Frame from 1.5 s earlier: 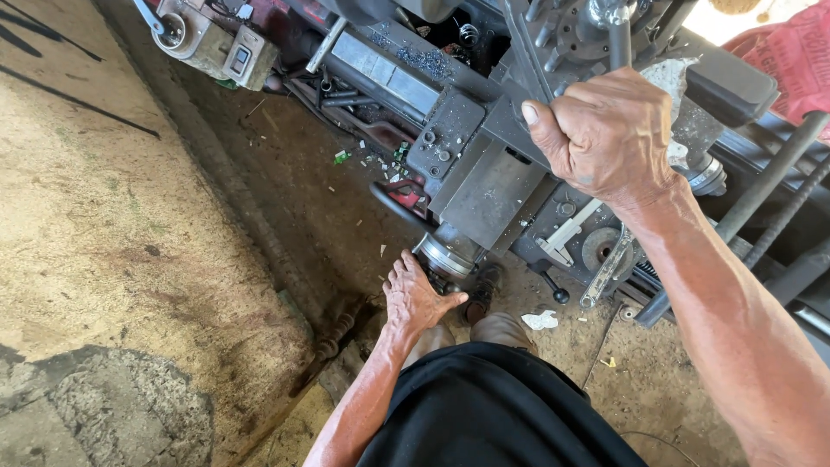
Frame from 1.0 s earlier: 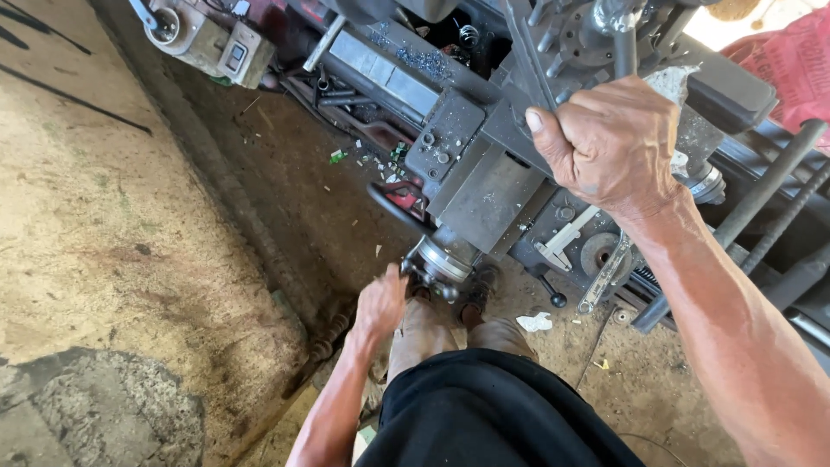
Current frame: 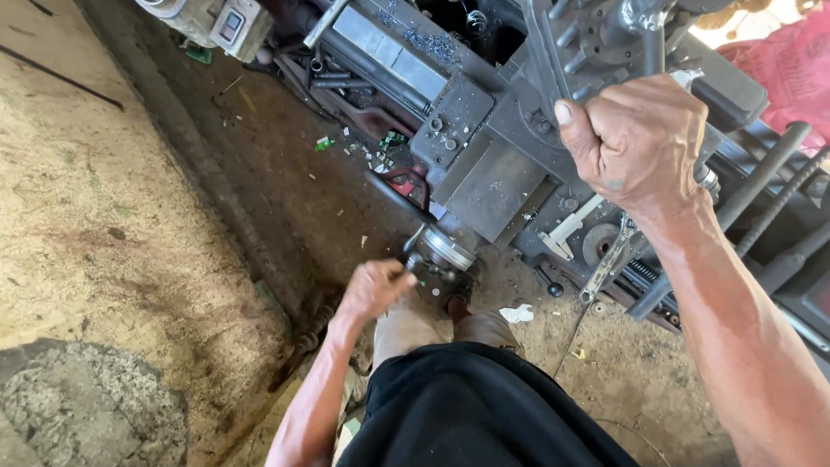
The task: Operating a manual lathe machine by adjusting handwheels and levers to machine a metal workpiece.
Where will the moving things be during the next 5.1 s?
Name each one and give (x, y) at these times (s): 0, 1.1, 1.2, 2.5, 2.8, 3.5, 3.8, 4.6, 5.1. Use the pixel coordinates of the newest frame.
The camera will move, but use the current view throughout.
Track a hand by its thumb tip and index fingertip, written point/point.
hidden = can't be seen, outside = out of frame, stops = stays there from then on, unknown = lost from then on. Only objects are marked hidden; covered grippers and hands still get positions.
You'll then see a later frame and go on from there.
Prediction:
steel ball-crank handwheel with dial: (436, 262) (421, 238) (422, 239) (431, 253) (430, 251) (433, 257) (427, 252) stops
left hand: (419, 280)/(414, 284) (374, 163)/(376, 173) (380, 172)/(382, 178) (354, 194)/(354, 213) (366, 228)/(358, 242) (405, 258)/(415, 251) (401, 257)/(409, 251) (420, 235)/(414, 242) (402, 247)/(397, 263)
right hand: (566, 103)/(603, 157) (396, 247)/(396, 256) (391, 247)/(393, 252) (402, 243)/(386, 250) (395, 255)/(384, 261) (436, 277)/(424, 282) (424, 261)/(410, 273) (395, 246)/(378, 268) (384, 241)/(364, 259)

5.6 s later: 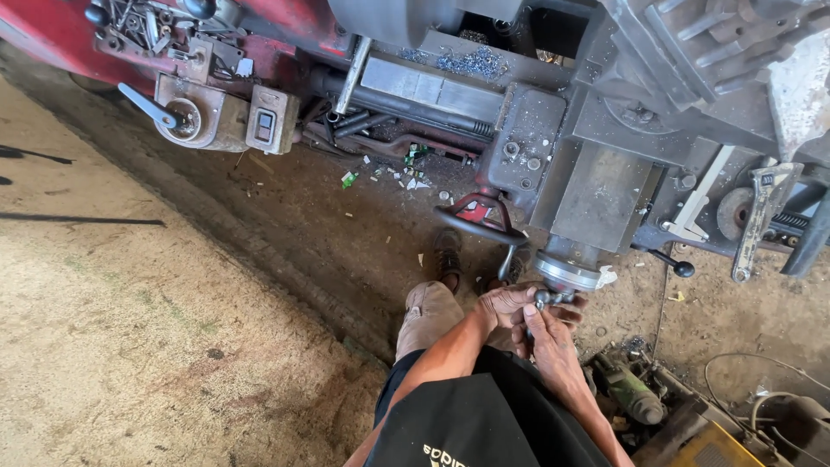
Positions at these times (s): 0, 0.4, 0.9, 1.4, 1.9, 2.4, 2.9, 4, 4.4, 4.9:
left hand: (535, 294)/(552, 304) (552, 302)/(570, 293) (593, 302)/(570, 275) (566, 307)/(527, 282) (546, 297)/(525, 277) (524, 287)/(562, 312) (541, 300)/(555, 302) (596, 313)/(522, 297) (595, 319)/(519, 300) (499, 291)/(525, 311)
right hand: (530, 306)/(511, 324) (548, 313)/(529, 330) (566, 287)/(605, 289) (550, 279)/(582, 288) (575, 276)/(574, 266) (599, 272)/(576, 265) (603, 278)/(566, 268) (547, 279)/(530, 268) (551, 285)/(517, 265) (577, 275)/(530, 254)

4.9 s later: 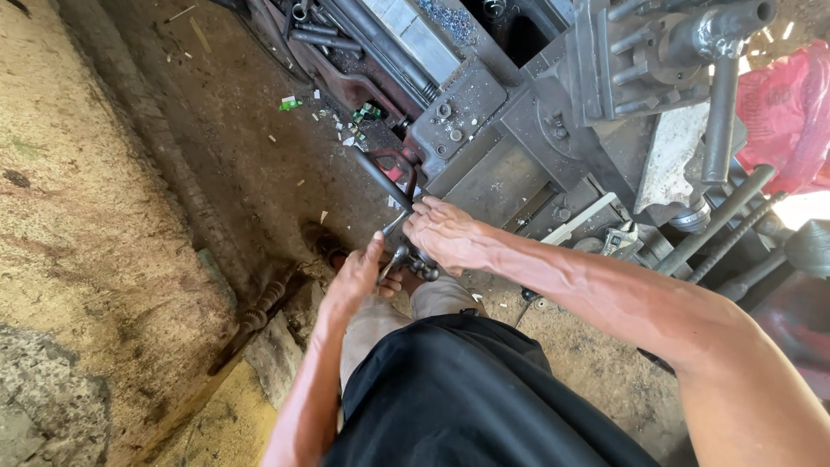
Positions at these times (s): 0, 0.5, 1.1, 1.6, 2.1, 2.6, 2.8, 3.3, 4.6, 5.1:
left hand: (370, 237)/(385, 270) (407, 253)/(429, 283) (414, 253)/(427, 276) (407, 255)/(424, 275) (412, 260)/(414, 268) (417, 263)/(413, 265) (420, 264)/(415, 267) (423, 273)/(411, 255) (424, 265)/(408, 269) (420, 268)/(400, 281)
right hand: (445, 261)/(416, 225) (444, 256)/(410, 231) (442, 258)/(413, 234) (442, 258)/(410, 231) (439, 254)/(412, 227) (458, 271)/(426, 242) (455, 270)/(435, 255) (438, 255)/(419, 233) stops

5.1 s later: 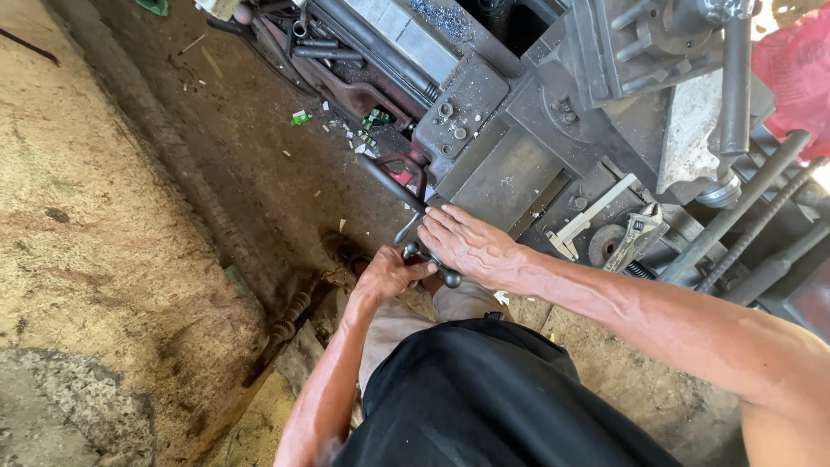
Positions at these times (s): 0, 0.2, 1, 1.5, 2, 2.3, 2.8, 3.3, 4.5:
left hand: (434, 267)/(414, 281) (437, 266)/(413, 279) (437, 276)/(424, 262) (459, 278)/(425, 257) (434, 274)/(437, 246) (439, 269)/(437, 262) (439, 272)/(423, 257) (447, 268)/(422, 247) (448, 274)/(429, 256)
right hand: (455, 256)/(423, 231) (452, 254)/(428, 231) (473, 265)/(450, 253) (460, 259)/(428, 229) (458, 253)/(422, 229) (459, 253)/(423, 233) (454, 255)/(422, 234) (427, 250)/(426, 235) (446, 270)/(435, 246)

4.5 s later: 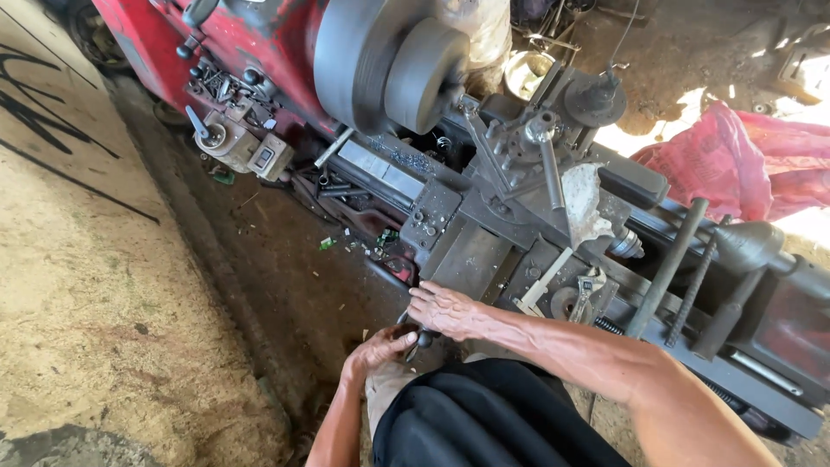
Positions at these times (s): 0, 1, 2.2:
left hand: (425, 332)/(416, 326) (441, 351)/(420, 325) (440, 343)/(399, 319)
right hand: (426, 330)/(414, 311) (448, 335)/(413, 311) (435, 324)/(412, 310)

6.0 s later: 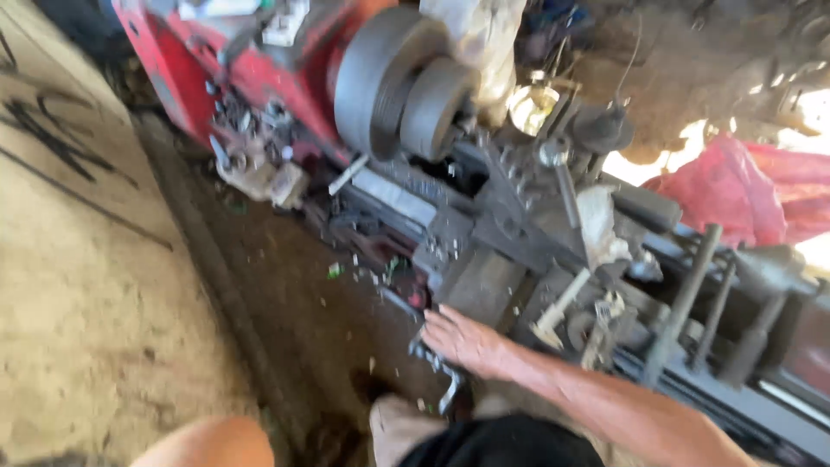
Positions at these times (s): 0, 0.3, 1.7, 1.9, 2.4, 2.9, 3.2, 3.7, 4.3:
right hand: (449, 351)/(420, 334) (457, 345)/(425, 334) (450, 351)/(429, 337) (450, 348)/(426, 334) (433, 350)/(430, 335) (469, 359)/(427, 332) (447, 346)/(430, 331) stops

